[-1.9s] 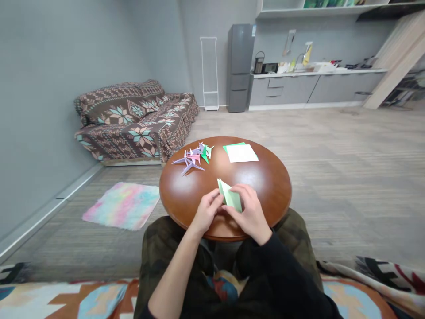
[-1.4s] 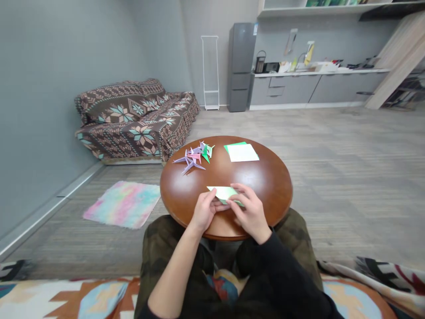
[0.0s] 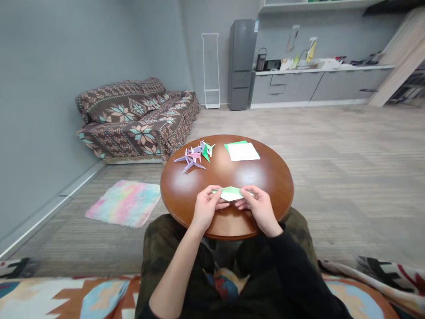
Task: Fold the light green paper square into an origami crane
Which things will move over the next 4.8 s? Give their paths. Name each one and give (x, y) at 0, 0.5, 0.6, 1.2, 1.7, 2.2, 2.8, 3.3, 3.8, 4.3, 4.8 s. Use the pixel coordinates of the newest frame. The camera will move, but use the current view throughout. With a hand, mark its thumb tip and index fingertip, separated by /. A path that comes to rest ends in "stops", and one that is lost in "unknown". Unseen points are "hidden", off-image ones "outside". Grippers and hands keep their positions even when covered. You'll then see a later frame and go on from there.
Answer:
light green origami paper: (230, 193) (230, 184) (230, 185) (233, 194) (235, 194) (235, 193) (229, 192) (232, 203) (230, 197) (229, 197) (227, 197)
left hand: (224, 191)/(223, 190) (226, 194)/(224, 190) (227, 195)/(226, 191) (229, 199)/(228, 201) (230, 199)/(228, 200) (229, 198)/(226, 198) (224, 195)/(212, 188) (229, 200)/(221, 187) (228, 198)/(225, 196) (222, 192)/(222, 193) (217, 190)/(215, 193)
right hand: (240, 190)/(240, 191) (237, 196)/(242, 179) (236, 198)/(237, 183) (235, 203)/(238, 199) (239, 199)/(241, 199) (237, 197)/(240, 199) (234, 196)/(248, 192) (239, 206)/(240, 199) (231, 203)/(234, 203) (232, 199)/(232, 200) (230, 201)/(230, 201)

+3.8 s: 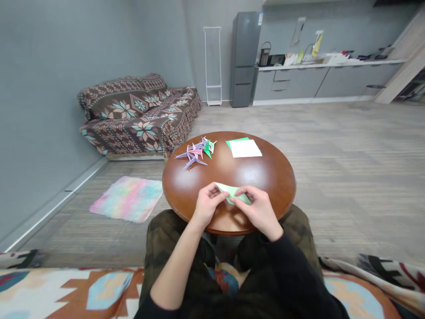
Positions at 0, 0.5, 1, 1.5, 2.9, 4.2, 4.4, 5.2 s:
left hand: (229, 194)/(227, 191) (224, 188)/(224, 189) (218, 186)/(217, 188) (213, 183)/(216, 185) (234, 197)/(235, 196) (236, 198)/(235, 196) (235, 197)/(235, 196) (232, 193)/(231, 191)
right hand: (232, 199)/(236, 199) (233, 195)/(233, 195) (232, 197)/(231, 197) (230, 198)/(232, 196) (237, 191)/(238, 196) (238, 189)/(238, 195) (238, 189)/(238, 196) (246, 186)/(247, 189)

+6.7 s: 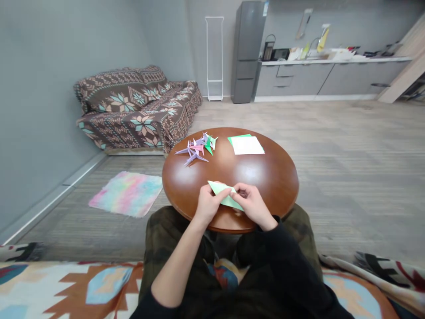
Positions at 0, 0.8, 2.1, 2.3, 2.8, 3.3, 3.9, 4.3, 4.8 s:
light green origami paper: (228, 196) (227, 195) (227, 195) (223, 192) (226, 189) (230, 188) (236, 185) stops
left hand: (230, 188)/(227, 191) (231, 190)/(226, 194) (229, 188)/(225, 192) (222, 183)/(218, 187) (222, 182)/(221, 182) (229, 186)/(220, 174) (237, 192)/(236, 190) (232, 188)/(231, 190) (234, 189)/(233, 188)
right hand: (229, 194)/(232, 199) (231, 194)/(232, 198) (232, 194)/(233, 198) (234, 197)/(234, 201) (239, 195)/(241, 192) (238, 198)/(237, 195) (240, 195)/(241, 192) (239, 191)/(240, 196) (240, 191)/(242, 195)

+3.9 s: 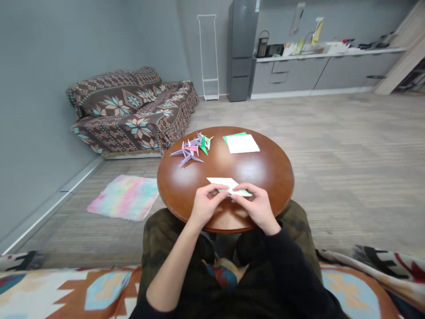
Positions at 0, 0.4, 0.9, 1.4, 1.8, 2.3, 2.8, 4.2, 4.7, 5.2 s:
light green origami paper: (228, 185) (227, 186) (228, 185) (224, 186) (221, 186) (221, 184) (220, 184) (227, 148) (223, 148) (224, 150)
left hand: (229, 193)/(229, 190) (225, 189)/(224, 191) (227, 190)/(226, 188) (223, 188)/(220, 193) (219, 187)/(212, 187) (220, 186)/(220, 182) (219, 185)/(216, 182) (233, 142)/(230, 140) (224, 138)/(223, 141) (223, 138)/(223, 142)
right hand: (233, 196)/(234, 193) (232, 192)/(233, 196) (232, 191)/(235, 195) (228, 190)/(231, 195) (225, 189)/(237, 188) (230, 188)/(234, 186) (235, 183)/(237, 181) (229, 138)/(233, 140) (223, 138)/(226, 145) (222, 140)/(224, 145)

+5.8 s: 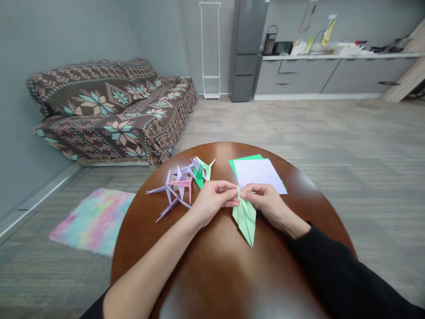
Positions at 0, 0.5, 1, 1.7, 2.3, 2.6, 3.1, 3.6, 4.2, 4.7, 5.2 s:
light green origami paper: (245, 217) (240, 222) (245, 225) (248, 207) (247, 205) (250, 204) (242, 224) (246, 226) (243, 229) (241, 240) (239, 232)
left hand: (244, 191)/(240, 192) (244, 193)/(240, 194) (250, 197)/(243, 197) (240, 183)/(236, 186) (238, 184)/(236, 188) (241, 183)/(240, 190) (251, 201)/(242, 199) (250, 198)/(243, 200) (250, 200)/(243, 203) (254, 207)/(248, 210) (254, 205)/(246, 206)
right hand: (240, 194)/(243, 199) (241, 196)/(242, 202) (242, 199)/(246, 203) (241, 193)/(242, 200) (241, 195)/(244, 202) (243, 194)/(248, 200) (244, 195)/(246, 201) (245, 199)/(247, 203) (246, 199)/(247, 205) (249, 203)/(250, 206) (246, 200)/(248, 203)

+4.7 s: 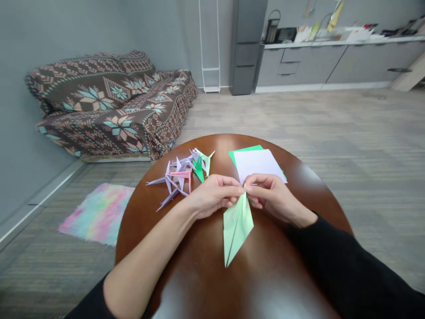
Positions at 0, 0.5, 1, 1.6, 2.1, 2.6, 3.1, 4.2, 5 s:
light green origami paper: (238, 224) (236, 217) (236, 213) (233, 216) (243, 211) (246, 211) (239, 193) (247, 206) (241, 194)
left hand: (250, 192)/(245, 196) (250, 191)/(243, 193) (249, 190)/(242, 190) (244, 196)/(238, 186) (245, 184)/(237, 182) (246, 183)/(240, 186) (234, 170)/(230, 173) (245, 181)/(236, 178) (242, 176)/(237, 185)
right hand: (246, 189)/(247, 192) (243, 187)/(245, 190) (243, 185)/(245, 189) (247, 179)/(250, 184) (241, 186)/(242, 192) (240, 190)/(241, 195) (241, 183)/(243, 184) (239, 185)/(241, 192) (238, 185)/(239, 191)

